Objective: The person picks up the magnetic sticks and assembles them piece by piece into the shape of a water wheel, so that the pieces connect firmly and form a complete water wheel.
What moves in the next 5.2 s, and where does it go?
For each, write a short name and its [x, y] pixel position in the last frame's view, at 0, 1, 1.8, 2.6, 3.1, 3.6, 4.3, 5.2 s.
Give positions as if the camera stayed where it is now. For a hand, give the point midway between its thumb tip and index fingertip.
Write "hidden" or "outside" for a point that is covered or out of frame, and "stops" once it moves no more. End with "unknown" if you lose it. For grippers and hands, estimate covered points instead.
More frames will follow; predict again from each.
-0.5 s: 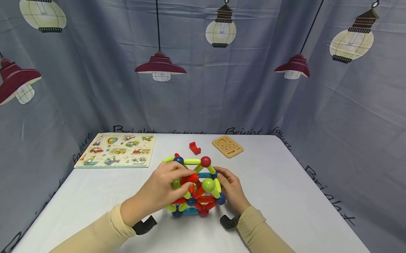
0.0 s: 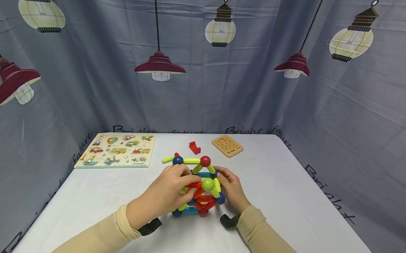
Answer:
lime green magnetic stick: [168, 160] [168, 160] [168, 160] [168, 160] [168, 160] [170, 159] [164, 158] [175, 169]
left hand: [202, 188] [207, 187] [209, 185] [194, 156] [174, 159] [173, 164] [168, 160] [179, 164]

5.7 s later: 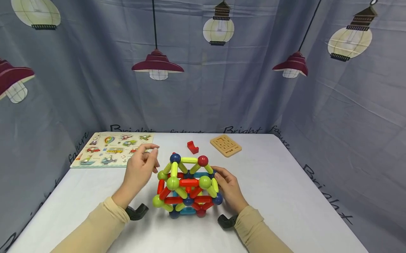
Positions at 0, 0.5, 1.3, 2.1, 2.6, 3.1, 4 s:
red magnetic stick: [174, 153] [171, 153] [169, 152] [201, 170] [204, 173] [203, 170] [203, 170]
left hand: [164, 150] [178, 157] [172, 154] [203, 168] [209, 174] [158, 154] [170, 195]
right hand: [217, 171] [216, 171] [217, 171] [217, 171] [217, 171] [226, 172] [212, 192]

